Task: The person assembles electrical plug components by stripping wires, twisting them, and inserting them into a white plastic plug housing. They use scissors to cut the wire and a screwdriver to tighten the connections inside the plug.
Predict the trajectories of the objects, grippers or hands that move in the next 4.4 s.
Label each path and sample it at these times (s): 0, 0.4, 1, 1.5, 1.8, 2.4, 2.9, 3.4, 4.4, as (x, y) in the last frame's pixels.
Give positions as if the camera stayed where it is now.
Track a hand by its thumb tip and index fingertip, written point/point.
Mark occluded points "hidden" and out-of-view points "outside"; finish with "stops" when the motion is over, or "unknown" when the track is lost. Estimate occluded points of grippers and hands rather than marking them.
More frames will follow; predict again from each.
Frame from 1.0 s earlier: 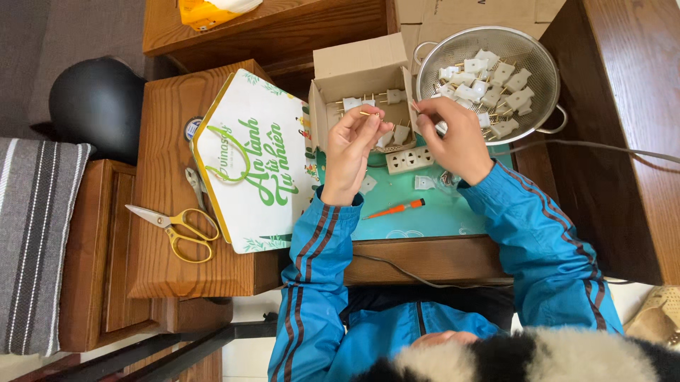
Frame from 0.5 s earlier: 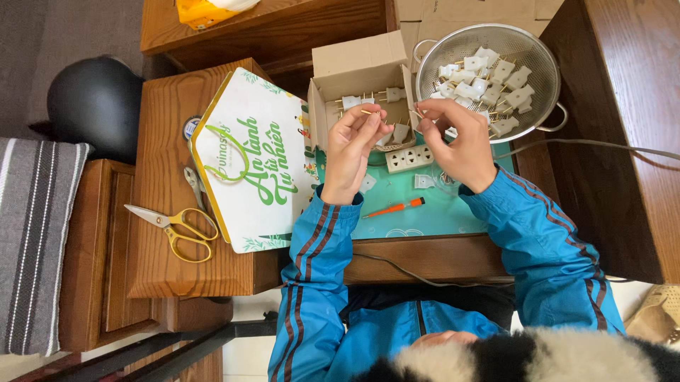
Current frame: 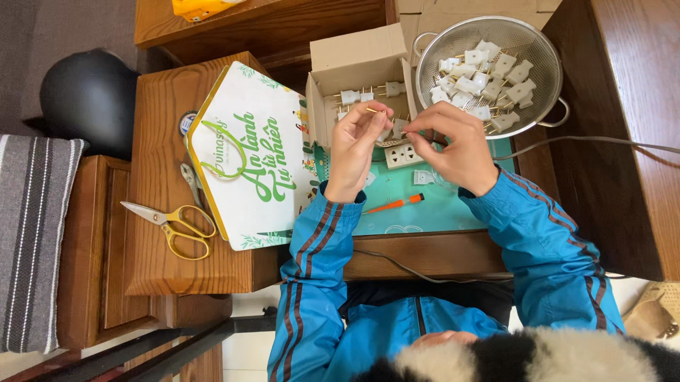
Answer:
brass plug pin: (375, 111) (382, 113) (395, 120) stops
left hand: (383, 115)/(386, 106) (389, 119)/(393, 110) (401, 125)/(407, 116) (401, 123)/(407, 117) (407, 125)/(410, 116) (411, 126)/(412, 117) (412, 126)/(415, 120) (408, 123)/(414, 118) (405, 119)/(410, 113)
right hand: (410, 129)/(405, 129) (419, 129)/(412, 130) (420, 128)/(412, 131) (420, 127)/(413, 129) (420, 127)/(414, 128) (420, 126)/(417, 125) (420, 124)/(417, 123) (421, 125)/(417, 124) (416, 126)/(424, 131)

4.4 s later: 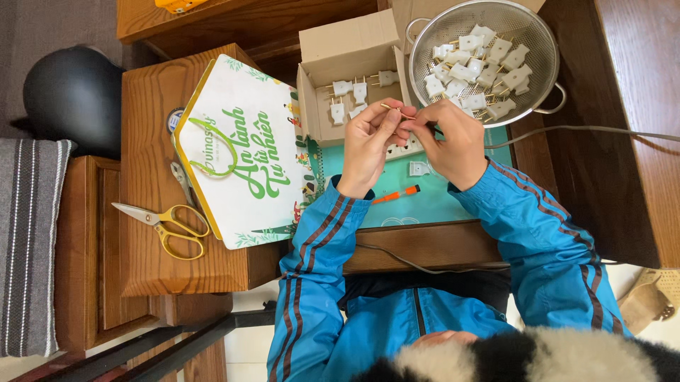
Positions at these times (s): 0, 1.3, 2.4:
brass plug pin: (391, 109) (372, 103) (356, 98)
grey electrical cord: (552, 127) (543, 129) (530, 129)
left hand: (398, 111)/(402, 104) (378, 107)/(386, 99) (363, 103)/(369, 94)
right hand: (409, 117)/(417, 123) (414, 117)/(414, 98) (423, 199)/(421, 195)

